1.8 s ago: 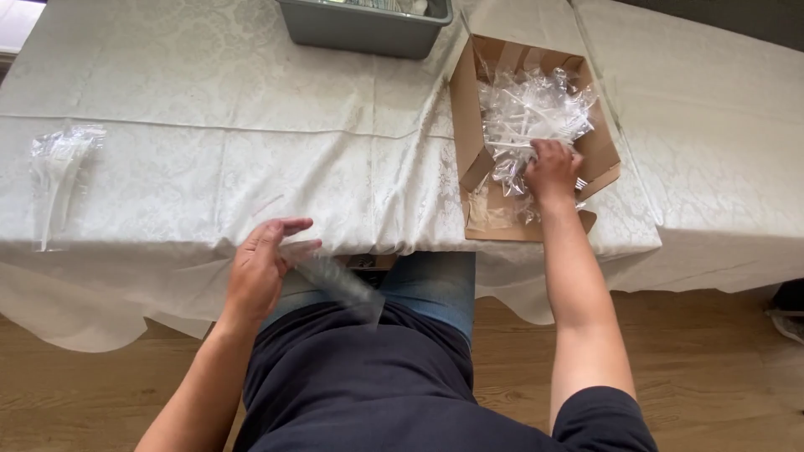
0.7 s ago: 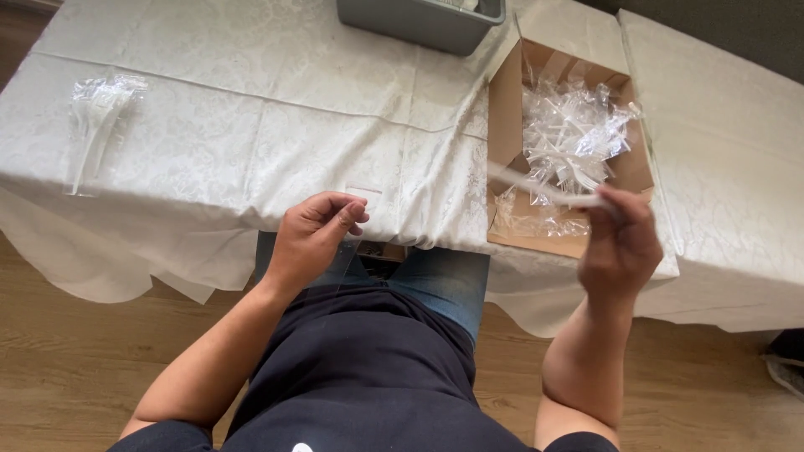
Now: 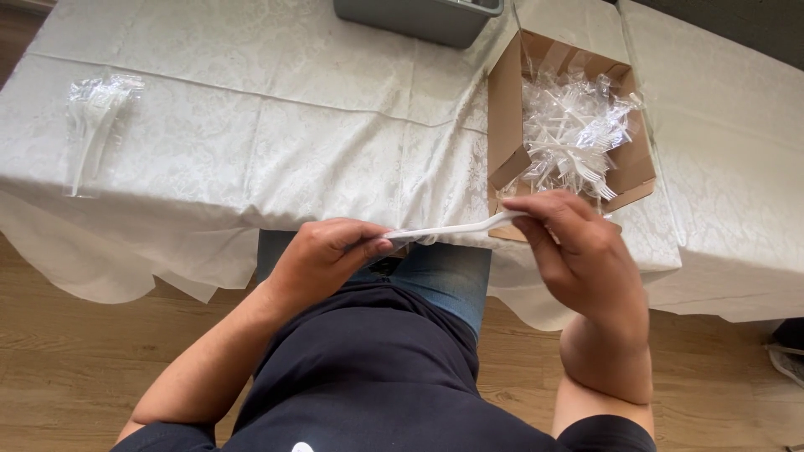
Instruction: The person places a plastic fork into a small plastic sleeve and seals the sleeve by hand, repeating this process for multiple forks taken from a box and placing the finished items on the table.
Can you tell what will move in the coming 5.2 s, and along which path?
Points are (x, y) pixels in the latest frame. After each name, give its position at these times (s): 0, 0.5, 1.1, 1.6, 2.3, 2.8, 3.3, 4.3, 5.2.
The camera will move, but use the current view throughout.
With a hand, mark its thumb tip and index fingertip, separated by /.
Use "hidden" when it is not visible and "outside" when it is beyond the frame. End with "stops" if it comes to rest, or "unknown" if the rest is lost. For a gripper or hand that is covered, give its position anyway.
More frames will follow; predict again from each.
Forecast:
white plastic fork: (462, 227) (434, 243) (383, 243) (371, 247) (344, 253) (349, 262) (339, 240) (351, 260) (376, 271)
clear plastic sleeve: (358, 249) (369, 255) (352, 250) (299, 260) (314, 254) (326, 263) (331, 238) (351, 258) (375, 272)
left hand: (387, 238)/(393, 233) (397, 251)/(402, 244) (394, 245)/(390, 216) (364, 246)/(380, 228) (368, 248)/(378, 219) (384, 262)/(392, 231) (365, 243)/(375, 222) (367, 265)/(373, 251) (360, 235)/(370, 229)
right hand: (515, 216)/(504, 202) (484, 234)/(476, 206) (412, 241)/(412, 224) (431, 239)/(436, 212) (420, 248)/(422, 243) (400, 256)/(411, 257) (413, 250)/(419, 245) (468, 277)/(494, 275) (373, 283)/(370, 286)

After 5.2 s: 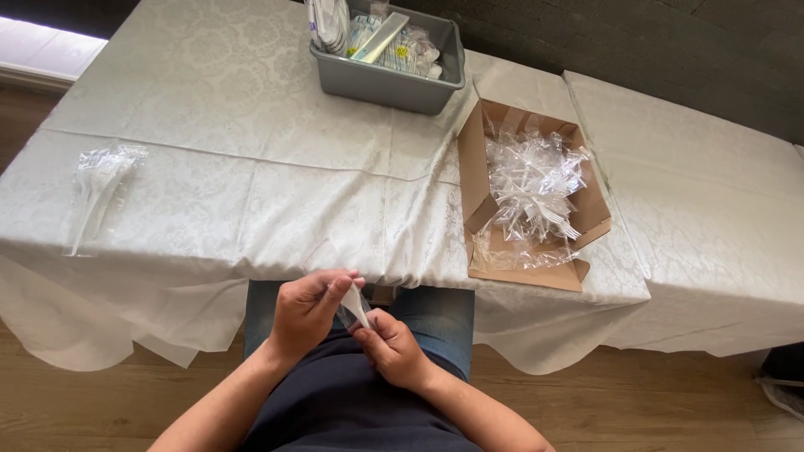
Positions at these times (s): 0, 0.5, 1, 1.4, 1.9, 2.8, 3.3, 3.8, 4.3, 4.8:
white plastic fork: (362, 318) (361, 321) (371, 312) (359, 312) (306, 309) (331, 361) (331, 362) (330, 364) (329, 361) (322, 363)
clear plastic sleeve: (361, 319) (360, 321) (369, 311) (358, 313) (304, 315) (328, 361) (327, 362) (326, 364) (325, 362) (319, 364)
left hand: (346, 283)/(355, 277) (357, 285)/(366, 283) (372, 298)/(381, 295) (348, 271)/(358, 269) (310, 246)/(325, 250) (371, 313)/(374, 330) (367, 321)/(364, 341) (368, 312)/(365, 342) (367, 317)/(378, 321) (364, 320)/(356, 339)
right hand: (359, 331)/(357, 334) (353, 324)/(350, 330) (362, 317)/(364, 325) (356, 324)/(352, 327) (344, 347)/(340, 323) (372, 305)/(364, 299) (386, 300)/(380, 291) (373, 316)/(372, 303) (373, 312)/(366, 303) (365, 315)/(359, 299)

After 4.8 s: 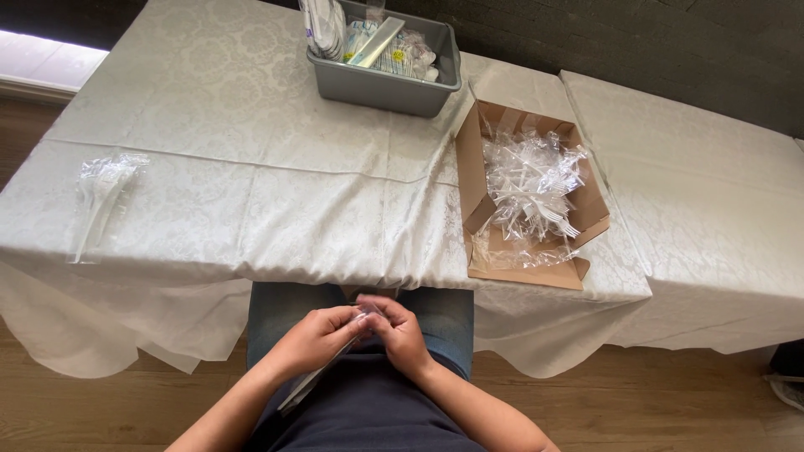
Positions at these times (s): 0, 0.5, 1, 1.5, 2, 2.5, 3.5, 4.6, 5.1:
white plastic fork: (325, 364) (327, 366) (329, 365) (324, 366) (327, 366) (323, 372) (339, 346) (344, 341) (346, 339)
clear plastic sleeve: (323, 365) (325, 367) (326, 366) (321, 368) (325, 368) (321, 372) (339, 346) (344, 341) (346, 339)
left hand: (367, 320)/(359, 340) (367, 322)/(350, 344) (370, 321)/(357, 342) (364, 323)/(353, 343) (370, 324)/(359, 343) (360, 333)/(373, 346) (367, 334)/(367, 338) (370, 332)/(372, 330) (365, 336)/(372, 329)
right hand: (368, 316)/(361, 300) (372, 310)/(358, 305) (390, 301)/(366, 302) (373, 310)/(359, 300) (372, 307)/(358, 303) (368, 333)/(363, 317) (371, 319)/(363, 315) (379, 317)/(369, 313) (389, 312)/(379, 305)

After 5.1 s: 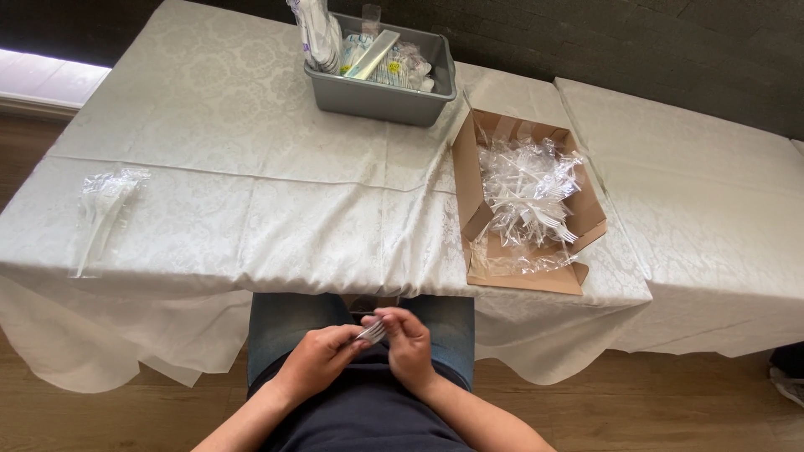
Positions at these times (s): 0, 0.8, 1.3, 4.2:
white plastic fork: (344, 348) (342, 346) (252, 317) hidden
clear plastic sleeve: (344, 348) (342, 346) (253, 317) hidden
left hand: (363, 345)/(370, 338) (375, 350)/(373, 308) (299, 292)/(304, 290) unknown
right hand: (387, 320)/(377, 313) (394, 322)/(384, 319) (402, 320)/(394, 297) (524, 199)/(566, 187)

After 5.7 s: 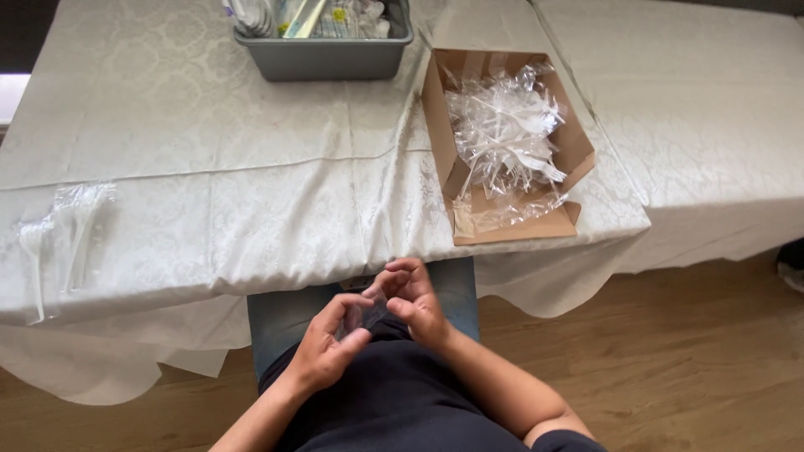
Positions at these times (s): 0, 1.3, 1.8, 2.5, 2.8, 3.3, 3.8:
clear plastic sleeve: (361, 316) (340, 301) (334, 278) (323, 290) (312, 290) (340, 273) (330, 292)
left hand: (367, 331)/(371, 308) (313, 294)/(269, 250) (332, 259)/(336, 247) (286, 239)/(315, 238) (256, 239)/(291, 236) (357, 280)/(372, 274) (339, 276)/(356, 272)
right hand: (384, 308)/(388, 276) (389, 299)/(392, 310) (351, 316)/(347, 328) (355, 311)/(364, 331) (358, 315)/(360, 332) (363, 297)/(364, 311) (350, 313)/(354, 326)

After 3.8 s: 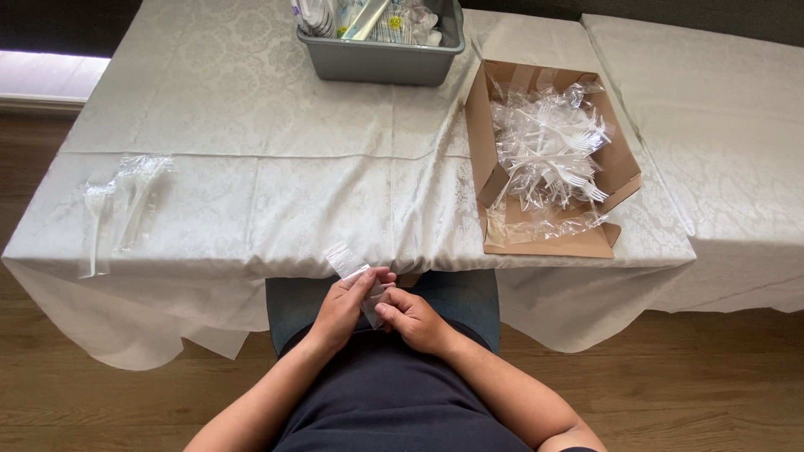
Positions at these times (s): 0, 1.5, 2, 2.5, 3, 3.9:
clear plastic sleeve: (359, 284) (353, 273) (355, 275) (363, 276) (359, 266) (367, 276)
left hand: (370, 270)/(386, 269) (350, 253)/(367, 252) (353, 257)/(369, 258) (355, 256)/(372, 256) (355, 256)/(378, 249) (366, 266)/(381, 260)
right hand: (376, 307)/(378, 320) (382, 305)/(391, 316) stops

